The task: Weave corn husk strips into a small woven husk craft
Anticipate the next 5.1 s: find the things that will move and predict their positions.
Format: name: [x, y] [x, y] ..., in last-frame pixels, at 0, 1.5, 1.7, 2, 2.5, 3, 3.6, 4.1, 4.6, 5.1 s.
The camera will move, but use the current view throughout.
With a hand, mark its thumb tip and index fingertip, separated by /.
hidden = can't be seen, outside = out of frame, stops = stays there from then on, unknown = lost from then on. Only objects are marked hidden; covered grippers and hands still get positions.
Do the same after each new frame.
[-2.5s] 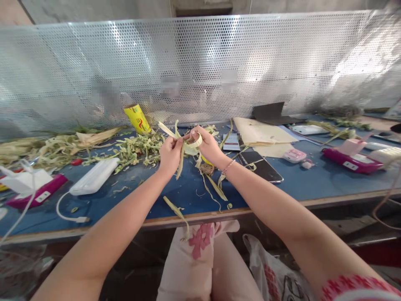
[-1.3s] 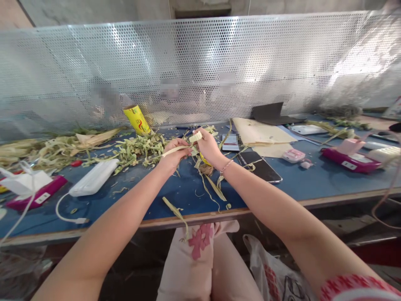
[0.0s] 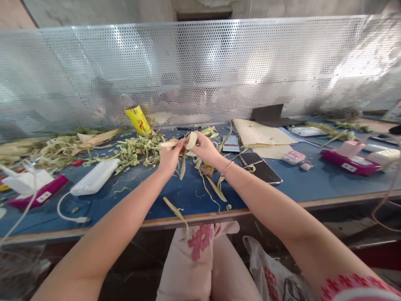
left hand: [185, 141]/[185, 146] [176, 134]/[178, 143] [178, 135]/[179, 143] [188, 139]/[184, 144] [194, 149]/[188, 146] [192, 148]/[187, 145] [187, 141]/[185, 143] [186, 141]/[183, 143] [186, 141]/[182, 143] [178, 134]/[178, 141]

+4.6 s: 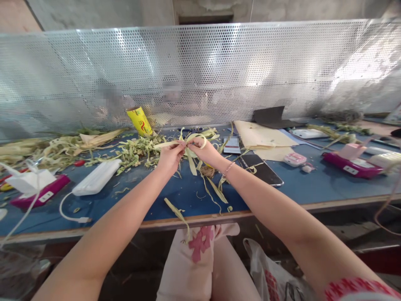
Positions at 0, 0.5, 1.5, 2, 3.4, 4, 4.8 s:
left hand: [187, 142]/[183, 144] [180, 135]/[180, 142] [180, 137]/[181, 145] [186, 140]/[187, 146] [184, 138]/[186, 145] [185, 138]/[185, 144] [188, 148]/[186, 147]
right hand: [188, 145]/[186, 149] [185, 146]/[183, 149] [186, 148]/[189, 152] [191, 149]/[189, 147] [194, 152]/[195, 149] [192, 147]/[193, 146] [192, 142]/[193, 146]

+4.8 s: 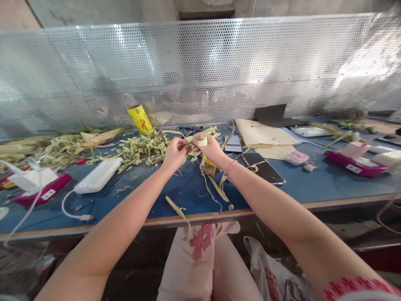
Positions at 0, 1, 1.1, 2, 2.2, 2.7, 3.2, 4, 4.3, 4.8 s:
left hand: [189, 147]/[187, 146] [184, 143]/[183, 142] [182, 139]/[180, 138] [183, 138]/[182, 145] [185, 142]/[183, 149] [187, 145]/[187, 149] [189, 145]/[189, 149] stops
right hand: [193, 140]/[194, 144] [198, 138]/[200, 142] [200, 140]/[200, 143] [204, 132]/[203, 133] [204, 135]/[202, 127] [195, 142]/[188, 139] [195, 143]/[190, 138] [196, 141]/[191, 137] stops

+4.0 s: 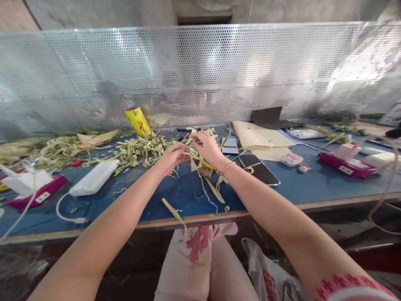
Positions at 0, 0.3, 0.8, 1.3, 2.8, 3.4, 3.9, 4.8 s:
left hand: [188, 147]/[187, 150] [188, 147]/[188, 150] [188, 147]/[188, 152] [183, 143]/[181, 146] [178, 142]/[177, 145] [186, 151]/[185, 151] [189, 150]/[187, 153] [188, 148]/[185, 150]
right hand: [193, 143]/[188, 139] [194, 141]/[188, 138] [194, 142]/[189, 137] [194, 142]/[189, 137] [190, 154]/[183, 146] [188, 142]/[197, 150] [186, 143]/[193, 154] [193, 137]/[192, 140]

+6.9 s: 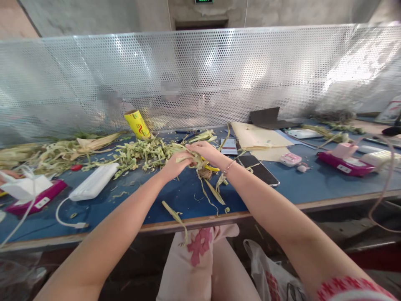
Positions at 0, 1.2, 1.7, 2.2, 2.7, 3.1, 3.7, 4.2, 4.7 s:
left hand: [193, 159]/[195, 165] [185, 153]/[185, 150] [186, 152]/[186, 150] [187, 158]/[189, 148] [190, 157]/[188, 148] [190, 155]/[188, 147] [191, 155]/[188, 147] stops
right hand: [185, 144]/[191, 156] [190, 148]/[181, 149] [186, 148]/[185, 147] [188, 147]/[186, 144] [187, 147]/[186, 147] [193, 138]/[188, 139] [192, 143]/[194, 148] [189, 140]/[192, 148] [196, 138]/[195, 141]

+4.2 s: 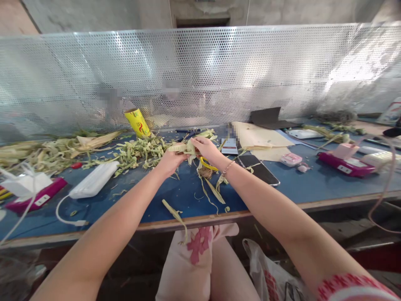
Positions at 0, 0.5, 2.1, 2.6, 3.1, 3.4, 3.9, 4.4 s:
left hand: [193, 157]/[189, 149] [193, 157]/[190, 147] [166, 137]/[169, 147] unknown
right hand: [190, 139]/[192, 147] [197, 136]/[196, 140] [196, 135]/[195, 139] [202, 131]/[201, 135] [189, 139]/[190, 152] [186, 140]/[185, 153] [187, 142]/[189, 145] [186, 145]/[187, 147]

